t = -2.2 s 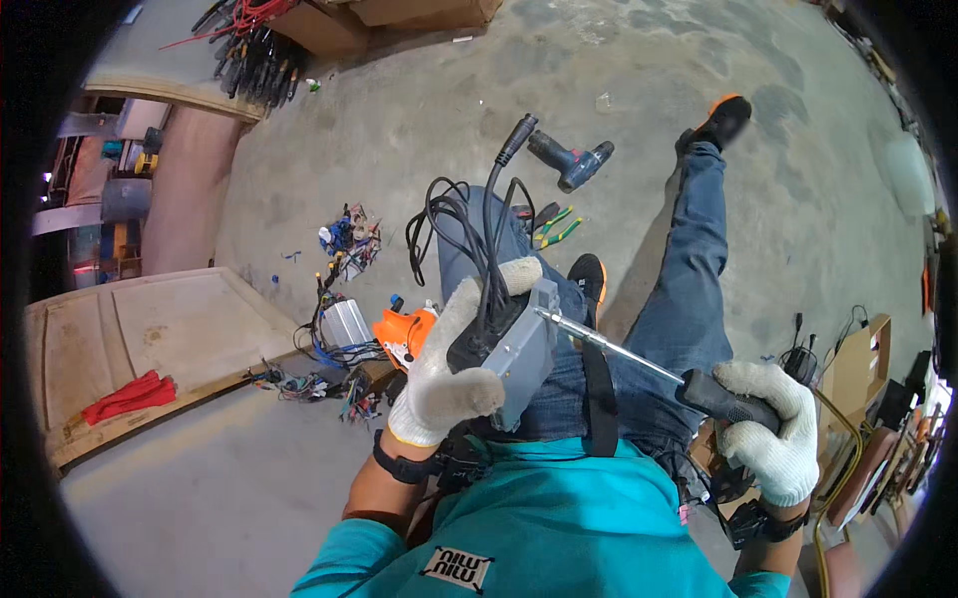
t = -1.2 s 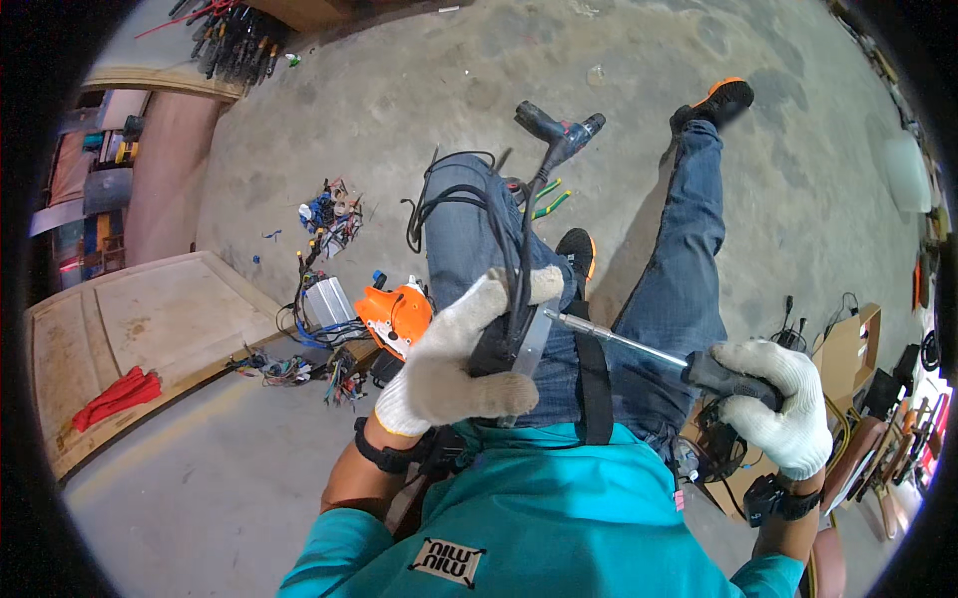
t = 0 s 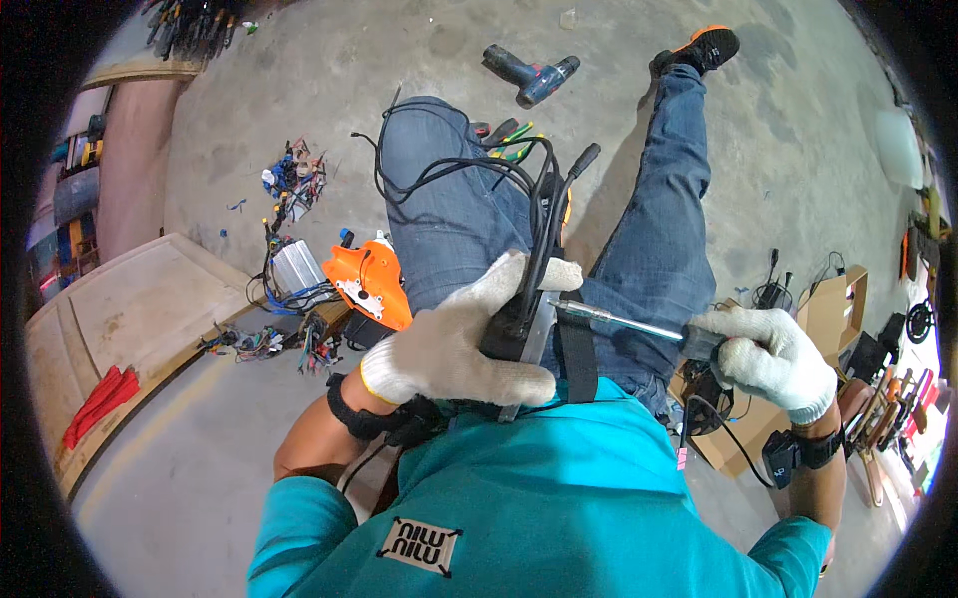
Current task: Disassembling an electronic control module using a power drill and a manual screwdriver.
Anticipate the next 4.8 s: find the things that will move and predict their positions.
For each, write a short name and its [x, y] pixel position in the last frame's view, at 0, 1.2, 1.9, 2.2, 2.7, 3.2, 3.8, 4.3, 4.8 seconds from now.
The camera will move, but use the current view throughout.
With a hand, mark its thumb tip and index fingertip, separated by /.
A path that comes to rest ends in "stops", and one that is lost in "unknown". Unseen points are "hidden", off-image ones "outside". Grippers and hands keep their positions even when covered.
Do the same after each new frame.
right hand: [724, 354]/[694, 328] [704, 372]/[686, 366] [740, 328]/[716, 310] [723, 341]/[719, 373] [739, 324]/[722, 305] [705, 366]/[709, 329] [720, 370]/[690, 366] [702, 383]/[692, 334] [748, 346]/[732, 317]

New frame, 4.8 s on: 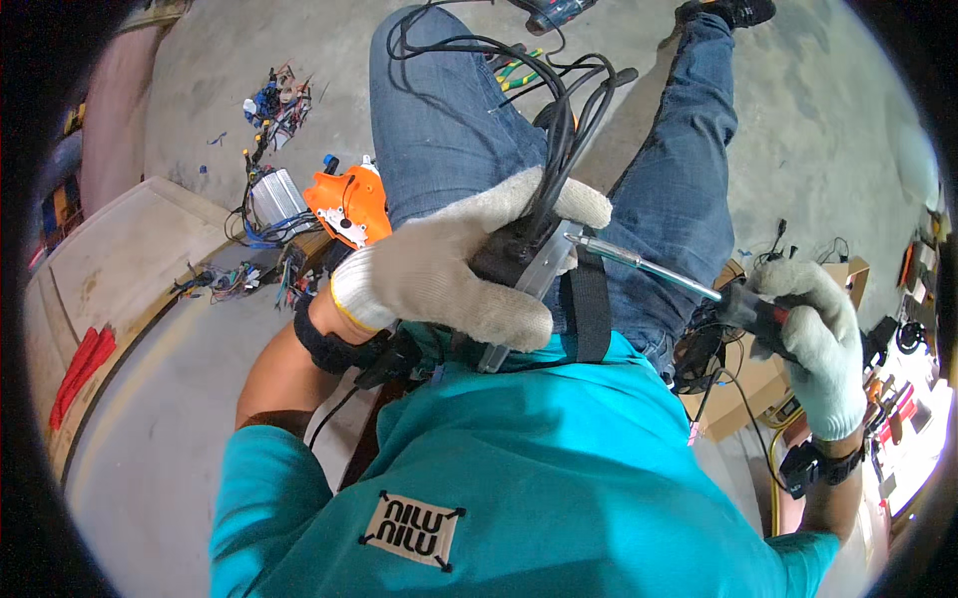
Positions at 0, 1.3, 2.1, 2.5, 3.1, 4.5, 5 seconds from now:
grey and black control module with cables: [528, 269] [517, 267] [516, 265] [515, 260] [513, 259] [497, 110] [523, 111]
screwdriver with black and red handle: [704, 292] [699, 288] [697, 286] [696, 277] [688, 274] [655, 110] [649, 114]
left hand: [549, 356]/[586, 219] [533, 355]/[574, 208] [534, 349]/[571, 203] [532, 345]/[572, 204] [536, 337]/[568, 200] [512, 98]/[553, 42] [528, 93]/[551, 55]
right hand: [781, 322]/[762, 285] [825, 279]/[767, 275] [814, 281]/[769, 264] [775, 310]/[769, 292] [777, 292]/[760, 283] [749, 135]/[720, 113] [723, 146]/[709, 147]

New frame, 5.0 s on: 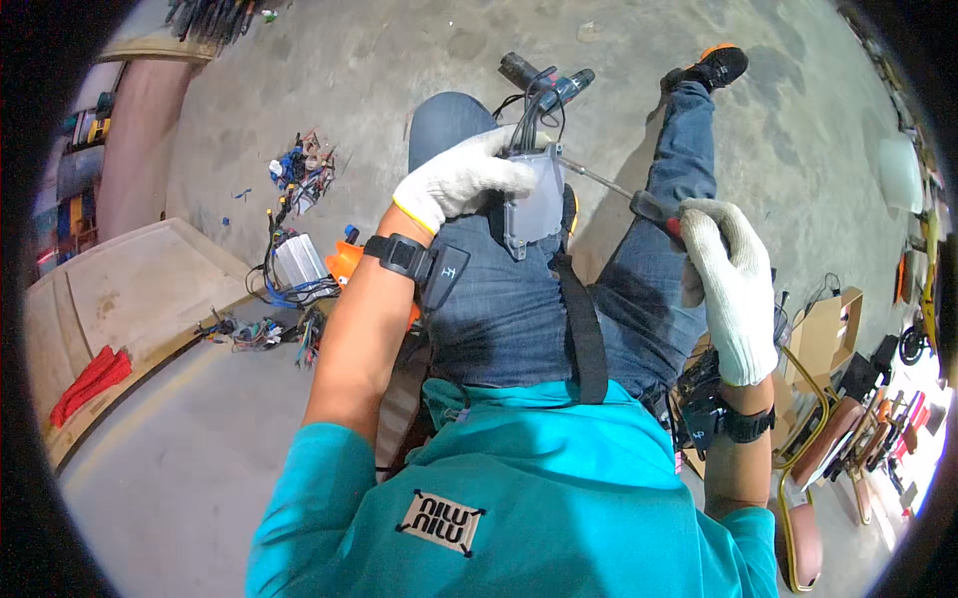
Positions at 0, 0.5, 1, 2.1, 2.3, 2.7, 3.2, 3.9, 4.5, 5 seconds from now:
grey and black control module with cables: [531, 197] [572, 110] [617, 100] [691, 61] [690, 88] [710, 167] [661, 174] [622, 284] [652, 298] [697, 320]
screwdriver with black and red handle: [633, 196] [685, 146] [670, 209] [697, 206] [696, 233] [693, 270] [732, 279] [734, 170] [713, 146] [718, 130]
left hand: [536, 182]/[553, 145] [573, 103]/[584, 60] [605, 102]/[623, 56] [676, 98]/[658, 61] [669, 121]/[654, 79] [680, 184]/[680, 128] [638, 192]/[635, 134] [621, 262]/[601, 196] [699, 301]/[725, 274] [709, 360]/[730, 320]
right hand: [692, 215]/[683, 217] [737, 205]/[736, 187] [701, 259]/[668, 247] [730, 236]/[682, 237] [731, 262]/[684, 266] [718, 291]/[688, 296] [757, 307]/[730, 290] [738, 167]/[724, 180] [699, 163]/[702, 171] [692, 150]/[719, 153]

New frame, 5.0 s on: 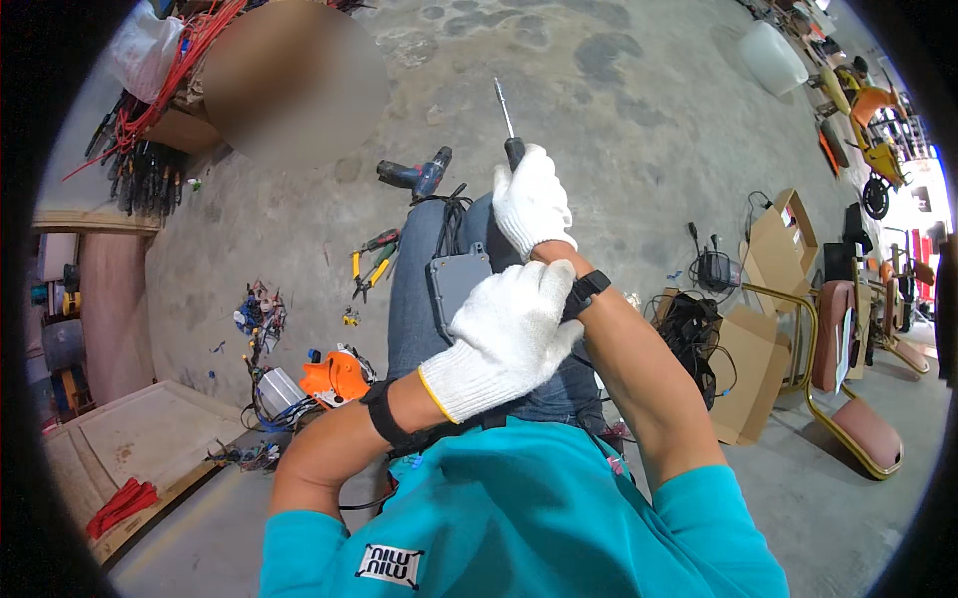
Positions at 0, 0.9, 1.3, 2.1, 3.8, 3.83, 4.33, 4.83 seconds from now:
screwdriver with black and red handle: [513, 142] [493, 179] [506, 157] [502, 151] [449, 166] [451, 165] [501, 196] [350, 334]
left hand: [569, 321]/[563, 279] [551, 290]/[544, 246] [561, 279]/[548, 229] [529, 240]/[530, 207] [491, 255]/[555, 302] [491, 256]/[555, 303] [334, 180]/[388, 172] [345, 154]/[361, 163]
right hand: [500, 171]/[527, 159] [489, 201]/[508, 189] [499, 183]/[520, 175] [503, 173]/[523, 178] [468, 204]/[477, 166] [466, 205]/[478, 169] [485, 247]/[487, 226] [378, 365]/[364, 319]

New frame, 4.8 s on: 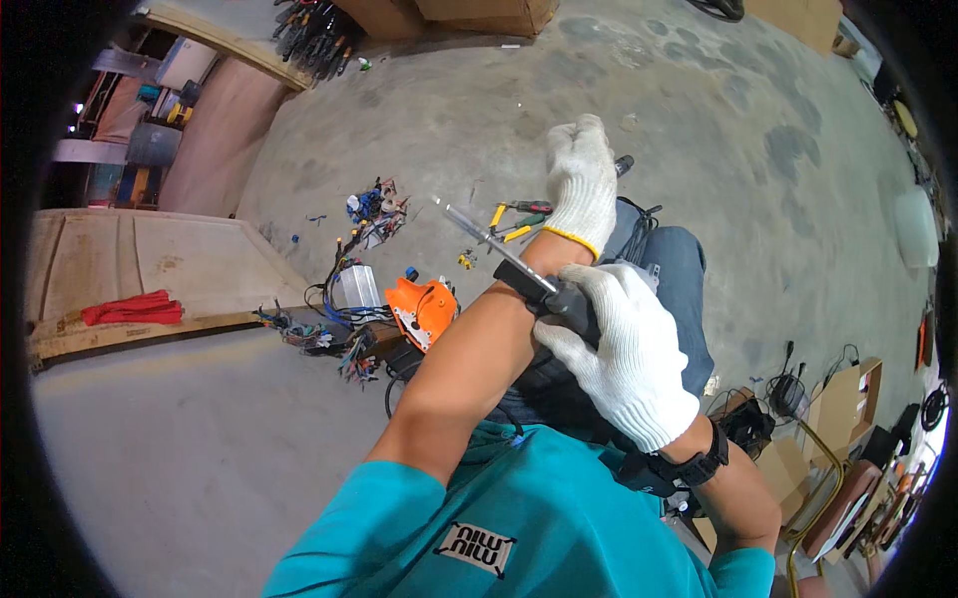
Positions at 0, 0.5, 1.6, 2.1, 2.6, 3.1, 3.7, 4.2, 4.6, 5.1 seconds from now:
grey and black control module with cables: [638, 277] [638, 277] [638, 277] [638, 277] [638, 277] [638, 277] [636, 304] [634, 315] [642, 291] [603, 219]
screwdriver with black and red handle: [545, 286] [555, 270] [555, 268] [702, 246] [724, 262] [685, 289] [699, 294] [704, 300] [729, 305] [671, 311]
left hand: [589, 119]/[593, 135] [625, 148]/[616, 155] [656, 193]/[642, 184] [619, 159]/[619, 161] [579, 147]/[585, 143] [594, 194]/[602, 183] [626, 255]/[604, 233] [633, 299]/[610, 264] [637, 281]/[626, 232] [591, 231]/[586, 183]
right hand: [553, 328]/[569, 280] [569, 316]/[593, 273] [559, 310]/[591, 279] [693, 285]/[696, 264] [720, 285]/[717, 278] [686, 319]/[688, 304] [699, 321]/[700, 306] [707, 330]/[705, 312] [750, 341]/[736, 315] [686, 347]/[676, 321]

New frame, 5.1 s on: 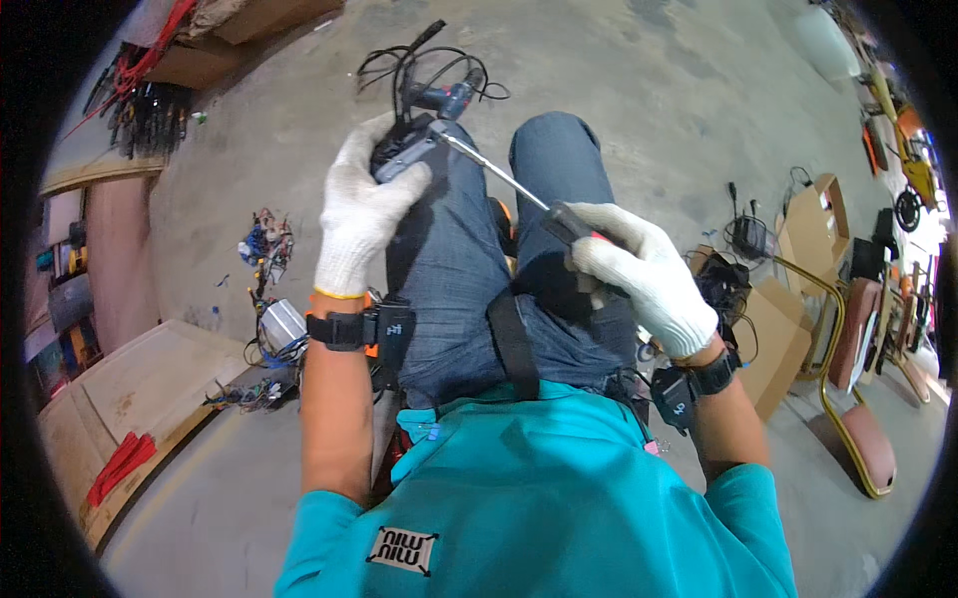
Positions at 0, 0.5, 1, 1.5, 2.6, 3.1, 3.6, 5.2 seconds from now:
grey and black control module with cables: [407, 152] [404, 160] [381, 174] [378, 175] [419, 183] [421, 174] [408, 177] [407, 176]
screwdriver with black and red handle: [548, 211] [530, 239] [505, 237] [491, 230] [466, 114] [461, 127] [448, 128] [433, 132]
left hand: [422, 168]/[399, 121] [425, 177]/[394, 140] [401, 184]/[381, 143] [400, 178]/[369, 148] [437, 198]/[424, 152] [409, 230]/[380, 193] [585, 293]/[576, 284] [599, 267]/[607, 250]
right hand: [581, 247]/[563, 219] [561, 275]/[547, 246] [537, 271]/[523, 245] [523, 267]/[511, 241] [454, 162]/[459, 130] [443, 181]/[454, 151] [429, 176]/[446, 154] [416, 178]/[431, 145]

